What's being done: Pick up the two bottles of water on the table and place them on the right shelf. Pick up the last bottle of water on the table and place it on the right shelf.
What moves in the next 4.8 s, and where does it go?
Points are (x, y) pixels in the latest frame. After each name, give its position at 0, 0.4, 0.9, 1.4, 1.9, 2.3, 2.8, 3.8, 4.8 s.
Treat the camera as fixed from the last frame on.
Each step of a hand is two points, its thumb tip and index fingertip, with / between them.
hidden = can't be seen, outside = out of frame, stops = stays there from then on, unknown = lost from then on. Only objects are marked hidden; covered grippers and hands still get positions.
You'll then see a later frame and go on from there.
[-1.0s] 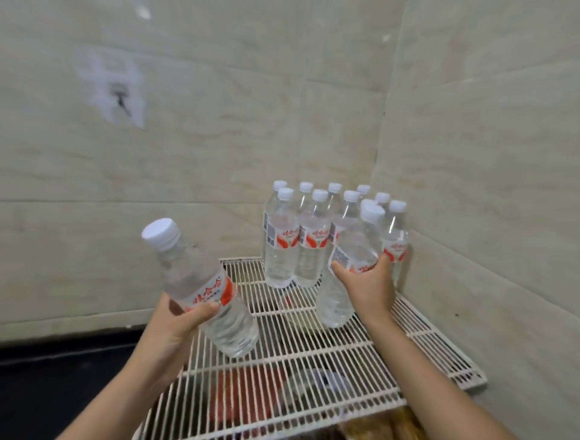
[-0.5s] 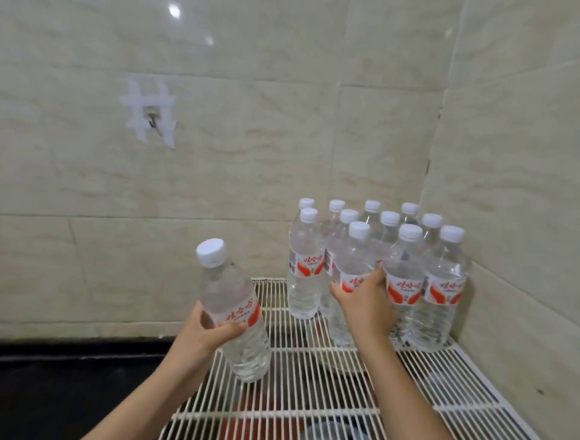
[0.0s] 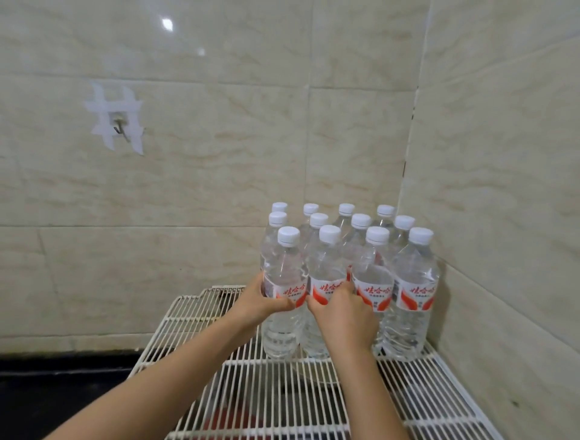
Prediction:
left hand: (297, 308)/(292, 277) (277, 314)/(259, 288) outside unknown
right hand: (309, 287)/(344, 284) (314, 270)/(348, 264) (172, 372)/(176, 367) outside outside outside outside unknown

